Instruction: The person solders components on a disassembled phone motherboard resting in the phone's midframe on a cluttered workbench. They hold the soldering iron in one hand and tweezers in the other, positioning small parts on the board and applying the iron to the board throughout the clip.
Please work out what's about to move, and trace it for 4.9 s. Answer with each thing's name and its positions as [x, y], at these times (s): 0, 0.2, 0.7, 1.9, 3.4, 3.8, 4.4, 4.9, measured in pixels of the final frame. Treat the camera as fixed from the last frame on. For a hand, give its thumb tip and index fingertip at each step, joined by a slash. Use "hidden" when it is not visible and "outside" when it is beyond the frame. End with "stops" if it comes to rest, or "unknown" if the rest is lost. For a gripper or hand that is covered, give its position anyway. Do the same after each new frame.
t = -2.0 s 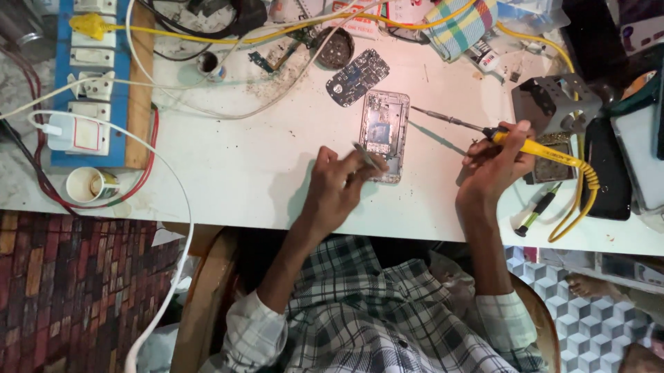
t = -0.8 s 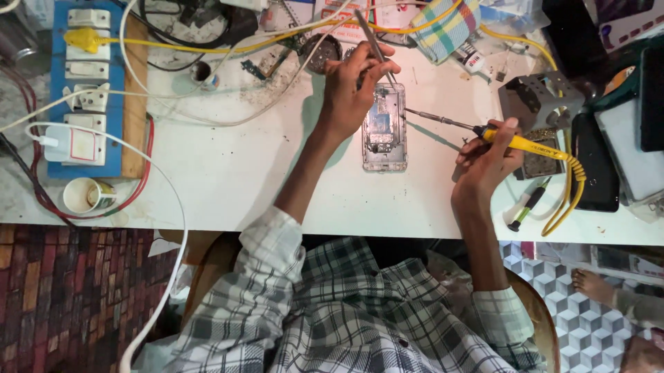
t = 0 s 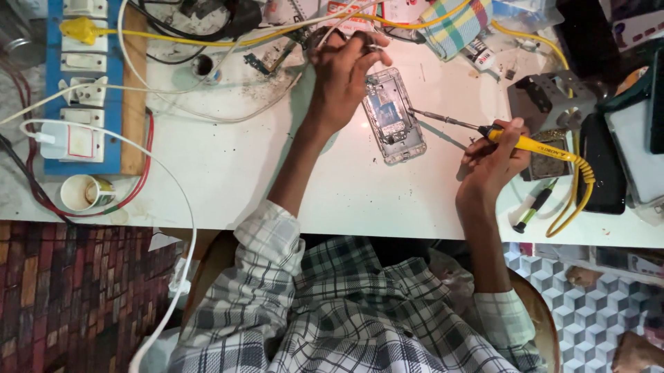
yellow soldering iron: [496, 136] [502, 139] [493, 139] [490, 141] [488, 122] [493, 121] [486, 126] [486, 121]
metal tweezers: [373, 47] [358, 60] [357, 61] [359, 78] [361, 94] [360, 92] [364, 93] [367, 90]
left hand: [381, 45]/[393, 39] [365, 65]/[373, 59] [366, 67]/[376, 61] [377, 97]/[384, 95] [379, 112]/[381, 111] [375, 105]/[381, 106] [381, 113]/[381, 112] [383, 114]/[382, 112]
right hand: [520, 125]/[497, 129] [527, 128]/[507, 133] [512, 127]/[496, 135] [516, 128]/[493, 134] [514, 104]/[494, 113] [522, 104]/[499, 113] [509, 108]/[492, 118] [510, 103]/[491, 111]

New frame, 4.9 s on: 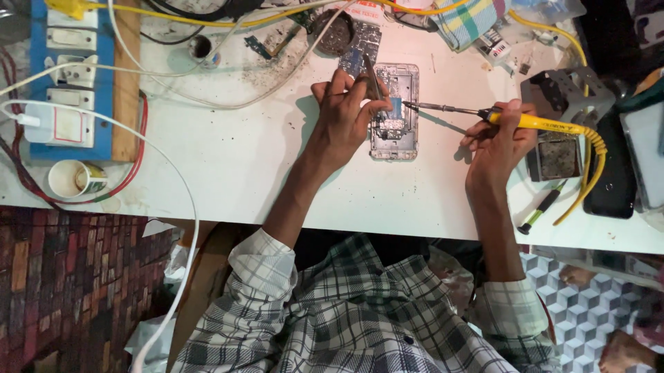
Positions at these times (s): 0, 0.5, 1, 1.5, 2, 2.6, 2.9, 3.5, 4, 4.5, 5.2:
yellow soldering iron: [495, 117] [493, 118] [495, 121] [490, 122] [507, 119] [493, 122] [497, 131] [503, 145] [497, 141] [491, 141] [485, 134]
metal tweezers: [373, 80] [370, 78] [369, 81] [364, 87] [367, 91] [363, 99] [363, 101] [362, 99] [357, 97] [367, 104] [368, 102]
left hand: [388, 106]/[388, 104] [386, 102]/[386, 99] [382, 100]/[393, 100] [380, 96]/[385, 96] [378, 104]/[384, 114] [369, 110]/[377, 117] [374, 116]/[379, 122] [375, 117]/[382, 116] [375, 113]/[381, 109] [381, 117]/[384, 113] [382, 115]/[385, 115]
right hand: [521, 99]/[501, 107] [516, 97]/[501, 112] [515, 105]/[504, 118] [510, 103]/[495, 117] [535, 109]/[511, 114] [514, 117]/[499, 114] [517, 137]/[504, 123] [524, 137]/[508, 141] [524, 134]/[502, 134] [515, 131]/[492, 136] [505, 126]/[485, 127]

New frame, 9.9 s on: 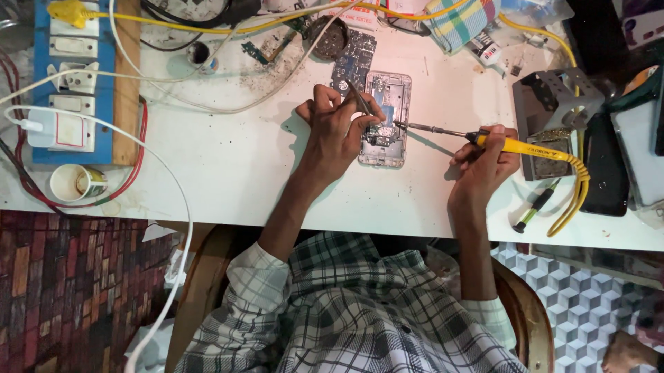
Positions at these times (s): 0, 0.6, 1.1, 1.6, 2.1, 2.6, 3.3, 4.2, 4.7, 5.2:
yellow soldering iron: [481, 140] [480, 139] [482, 140] [490, 142] [502, 144] [493, 147] [485, 141] [480, 141] [488, 145] [484, 141]
right hand: [503, 129]/[482, 136] [501, 127]/[482, 133] [502, 131]/[483, 134] [516, 133]/[492, 133] [540, 147]/[508, 140] [516, 137]/[497, 139] [509, 132]/[487, 136] [499, 128]/[483, 136] [511, 133]/[492, 140] [504, 130]/[486, 137]

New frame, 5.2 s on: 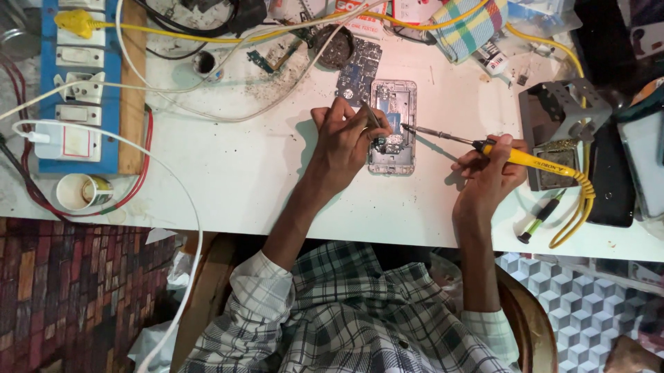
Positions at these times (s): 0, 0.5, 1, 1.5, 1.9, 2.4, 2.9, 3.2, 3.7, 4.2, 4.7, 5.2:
left hand: [385, 129]/[387, 125] [386, 129]/[388, 125] [385, 127]/[388, 120] [384, 126]/[386, 119] [382, 127]/[385, 124] [377, 124]/[385, 119] [379, 129]/[383, 120] [380, 135]/[386, 125] [382, 140]/[385, 133] [373, 134]/[383, 133] [381, 135]/[384, 131] [383, 132]/[388, 112]
right hand: [510, 139]/[491, 145] [508, 136]/[490, 145] [506, 136]/[489, 143] [506, 137]/[494, 149] [505, 136]/[486, 146] [501, 136]/[483, 145] [500, 136]/[483, 146] [496, 140]/[480, 149] [497, 145]/[479, 154] [493, 140]/[477, 150] [503, 142]/[482, 148] [500, 137]/[484, 142]

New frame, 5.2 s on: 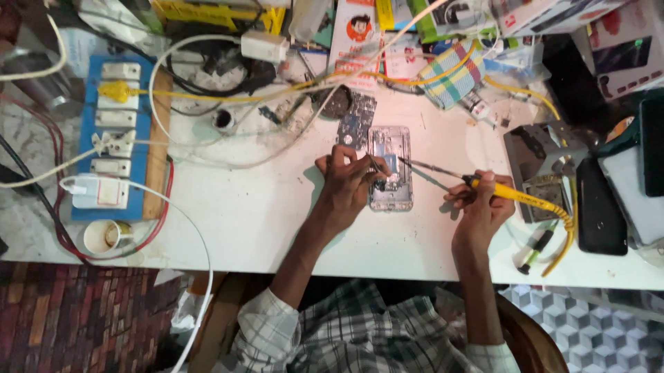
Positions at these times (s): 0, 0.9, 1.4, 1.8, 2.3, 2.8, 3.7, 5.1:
right hand: [491, 173]/[478, 178] [499, 176]/[486, 185] [497, 173]/[481, 177] [497, 174]/[480, 177] [503, 176]/[486, 181] [499, 172]/[483, 172] [504, 172]/[492, 186] [504, 180]/[489, 190]

